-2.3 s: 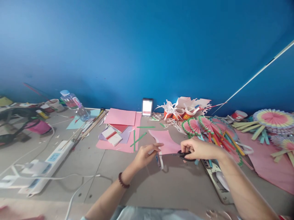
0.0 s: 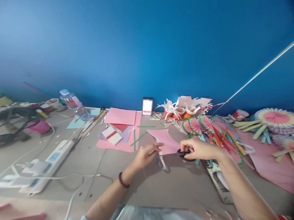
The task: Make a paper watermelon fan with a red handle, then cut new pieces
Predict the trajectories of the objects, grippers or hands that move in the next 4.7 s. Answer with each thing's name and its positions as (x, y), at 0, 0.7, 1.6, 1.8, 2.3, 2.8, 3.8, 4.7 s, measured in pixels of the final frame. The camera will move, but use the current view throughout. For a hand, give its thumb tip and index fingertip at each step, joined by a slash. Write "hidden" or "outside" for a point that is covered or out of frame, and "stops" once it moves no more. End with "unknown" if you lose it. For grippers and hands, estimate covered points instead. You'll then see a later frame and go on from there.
pink paper sheet: (164, 142) (165, 142) (165, 142) (164, 140) (160, 131) (159, 132) (163, 138) (138, 152)
black-handled scissors: (182, 155) (182, 155) (182, 154) (183, 155) (176, 159) (172, 161) (182, 155) (180, 152)
left hand: (157, 151)/(160, 152) (157, 151)/(160, 152) (157, 151)/(161, 152) (156, 149)/(159, 150) (149, 144)/(151, 144) (149, 144)/(152, 144) (153, 148)/(157, 149) (141, 173)/(145, 174)
right hand: (184, 158)/(185, 155) (184, 157)/(185, 155) (184, 157)/(186, 155) (186, 157)/(186, 154) (180, 163)/(178, 159) (174, 164)/(173, 157) (182, 158)/(183, 158) (164, 151)/(160, 151)

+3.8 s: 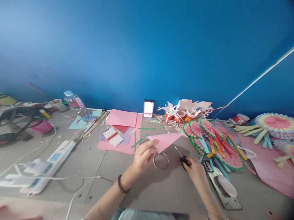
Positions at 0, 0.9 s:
pink paper sheet: (164, 140) (138, 154)
left hand: (154, 150)/(158, 151) (141, 176)/(146, 176)
right hand: (183, 161)/(183, 161) (165, 154)/(160, 154)

